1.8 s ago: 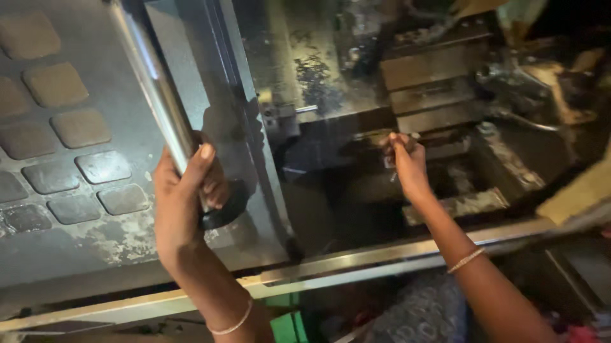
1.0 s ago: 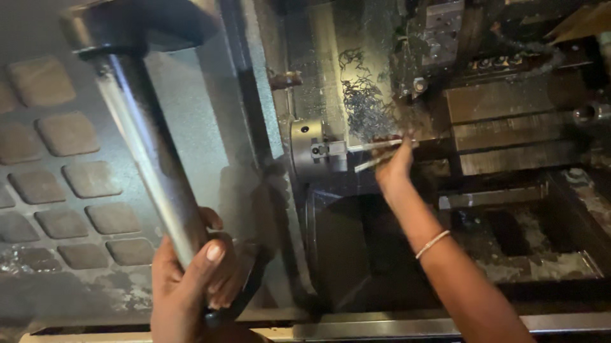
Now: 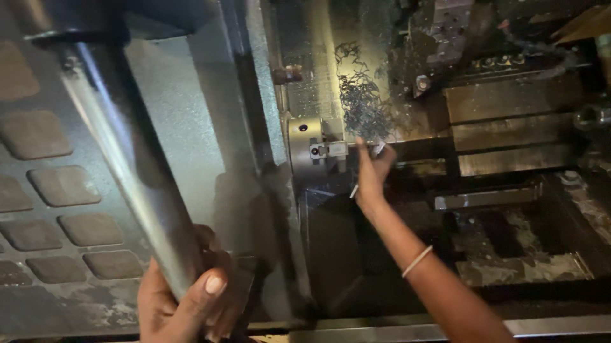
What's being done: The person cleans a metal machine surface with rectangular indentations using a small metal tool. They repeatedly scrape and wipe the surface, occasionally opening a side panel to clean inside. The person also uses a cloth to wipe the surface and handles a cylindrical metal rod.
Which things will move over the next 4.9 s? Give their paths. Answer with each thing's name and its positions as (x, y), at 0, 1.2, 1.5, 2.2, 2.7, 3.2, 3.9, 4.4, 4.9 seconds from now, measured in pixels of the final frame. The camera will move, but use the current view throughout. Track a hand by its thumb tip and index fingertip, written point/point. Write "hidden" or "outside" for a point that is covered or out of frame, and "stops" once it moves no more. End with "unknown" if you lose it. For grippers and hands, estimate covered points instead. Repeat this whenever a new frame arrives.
gray sliding machine door with handle: (115, 181) (149, 169) (131, 169) outside outside (51, 181) (125, 153) (127, 158) (139, 172)
machined steel rod: (367, 171) (387, 153) (387, 153) (432, 274) hidden hidden hidden hidden outside
steel rod blank: (357, 144) (356, 146) (356, 148) (279, 171) hidden hidden hidden hidden hidden
left hand: (218, 275)/(213, 241) (194, 276)/(187, 235) (197, 269)/(195, 232) (194, 252)/(191, 228) (195, 256)/(202, 243) (256, 291)/(267, 244) (362, 308)/(365, 227) (353, 303)/(360, 229) (355, 291)/(358, 206)
right hand: (359, 143)/(375, 142) (363, 151)/(367, 147) (363, 152)/(366, 149) (409, 223)/(416, 222) outside unknown

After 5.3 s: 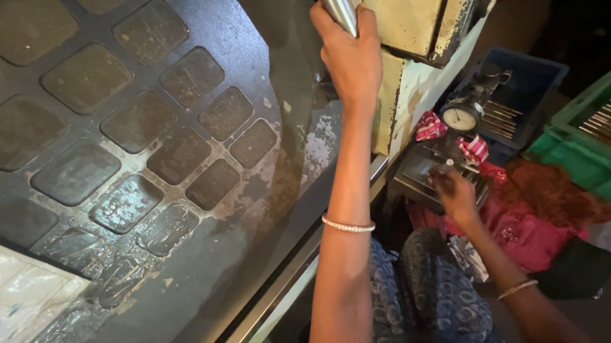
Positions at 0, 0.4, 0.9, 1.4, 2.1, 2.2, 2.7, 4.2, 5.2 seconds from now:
gray sliding machine door with handle: (148, 143) (146, 144) (145, 149) (146, 150) (146, 150) (146, 151) (145, 151) (143, 157) (143, 158)
machined steel rod: (448, 168) (438, 161) (447, 155) (447, 144) (440, 158) (444, 159) (444, 147) (445, 158) (444, 144)
left hand: (361, 9)/(331, 1) (366, 6)/outside (365, 5)/outside (363, 7)/outside outside/(330, 0) (364, 1)/(332, 3) (364, 3)/(332, 2) (360, 7)/(335, 15) (360, 10)/(329, 7)
right hand: (434, 181)/(434, 171) (429, 180)/(427, 170) (439, 171)/(435, 166) (434, 162)/(434, 157) (431, 177)/(430, 170) (431, 175)/(429, 169) (429, 164)/(430, 160) (428, 177)/(428, 173) (434, 164)/(434, 158)

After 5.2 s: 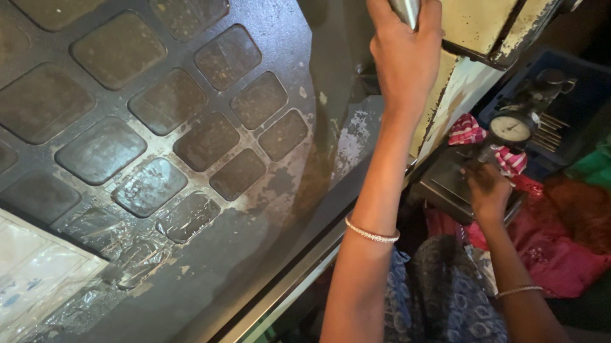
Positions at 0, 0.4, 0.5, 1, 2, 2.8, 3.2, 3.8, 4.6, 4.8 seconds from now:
gray sliding machine door with handle: (172, 131) (171, 129) (172, 130) (176, 131) (167, 144) stops
machined steel rod: (485, 155) (487, 156) (487, 157) (496, 166) (517, 187) (445, 246) (447, 251) (444, 255) (446, 272) (475, 291)
small dark metal gauge: hidden hidden hidden hidden hidden (440, 248) (448, 256) (448, 258) (451, 260) (444, 259)
left hand: outside outside outside outside (462, 163)/(430, 141) (433, 218)/(444, 226) (438, 223)/(452, 238) (443, 231)/(454, 246) (446, 237)/(450, 254) (434, 228)/(439, 242)
right hand: (470, 175)/(471, 170) (466, 173)/(467, 167) (467, 174)/(469, 168) (516, 199)/(514, 197) (505, 197)/(506, 188) (472, 269)/(467, 244) (479, 278)/(478, 257) (470, 271)/(466, 278) (446, 287)/(458, 247) (454, 282)/(469, 246)

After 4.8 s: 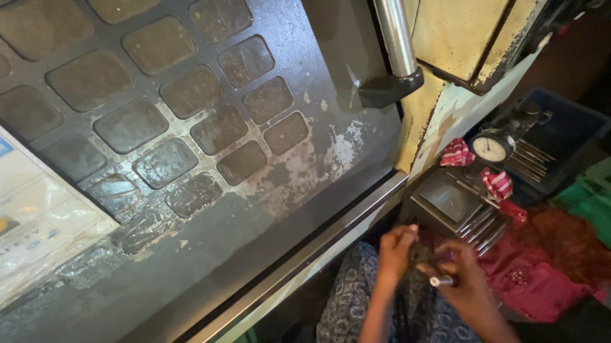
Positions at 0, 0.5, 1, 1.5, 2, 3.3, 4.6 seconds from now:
machined steel rod: (442, 281) (465, 186) (445, 208) (426, 227) (417, 237) (429, 247) (433, 267)
small dark metal gauge: (418, 254) (397, 250) (408, 235) hidden hidden hidden hidden
flat rectangular metal gauge: hidden hidden (438, 225) (417, 237) (415, 238) (428, 246) (428, 248)
left hand: (411, 226)/(415, 239) (391, 223)/(393, 236) (413, 225)/(417, 224) (400, 217)/(415, 234) (403, 221)/(414, 249) (416, 227)/(429, 241) (424, 231)/(429, 251)
right hand: (425, 272)/(439, 242) (469, 198)/(474, 175) (445, 222)/(445, 194) (441, 230)/(439, 205) (436, 248)/(429, 219) (437, 264)/(437, 210) (426, 280)/(439, 248)

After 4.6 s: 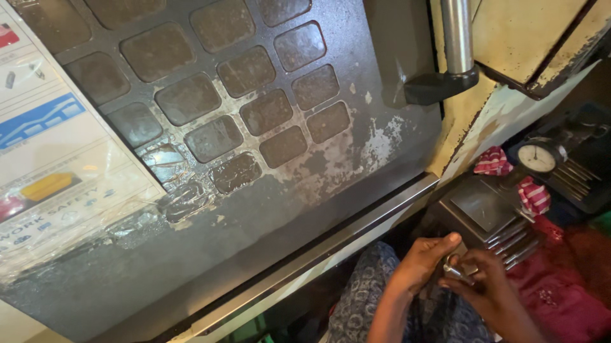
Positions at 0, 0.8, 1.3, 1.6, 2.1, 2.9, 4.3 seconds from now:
machined steel rod: (458, 274) (445, 239) (425, 254) (472, 220) (503, 195) hidden hidden
flat rectangular metal gauge: (455, 254) (431, 244) (432, 261) (456, 238) hidden hidden hidden
left hand: (454, 236)/(456, 257) (414, 226)/(432, 237) (403, 224)/(416, 231) (404, 226)/(406, 223) (401, 223)/(403, 219) (393, 220)/(396, 217) (401, 223)/(405, 218)
right hand: (449, 286)/(467, 255) (437, 251)/(457, 221) (421, 264)/(443, 230) (467, 232)/(479, 207) (504, 206)/(516, 186) (536, 183)/(544, 180) (554, 194)/(561, 192)

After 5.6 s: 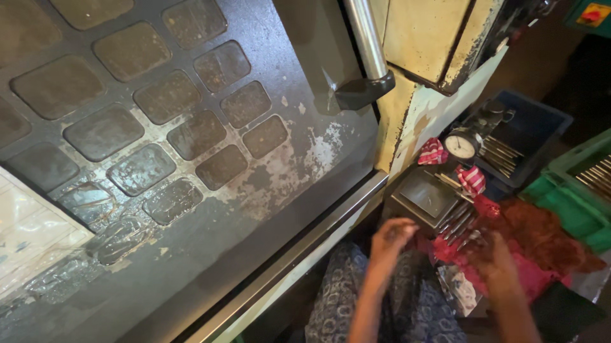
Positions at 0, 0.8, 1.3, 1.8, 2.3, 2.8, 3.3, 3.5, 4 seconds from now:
gray sliding machine door with handle: (167, 136) (167, 136) (167, 136) (167, 136) (163, 159) (165, 160) (166, 160) (161, 164) (164, 167)
steel rod blank: hidden (431, 238) (450, 283) (401, 100) (401, 43) (407, 45) (410, 45) (409, 39) (390, 31)
left hand: (409, 229)/(409, 221) (437, 238)/(426, 214) (383, 222)/(397, 209) (311, 143)/(291, 114) (257, 91)/(235, 52) (274, 88)/(237, 52) (274, 87)/(237, 51) (271, 85)/(235, 52) (259, 82)/(235, 51)
right hand: (477, 230)/(475, 230) (448, 240)/(430, 230) (411, 253)/(400, 244) (386, 77)/(383, 59) (380, 19)/(353, 31) (383, 20)/(362, 31) (383, 21)/(367, 35) (381, 19)/(365, 30) (383, 19)/(362, 32)

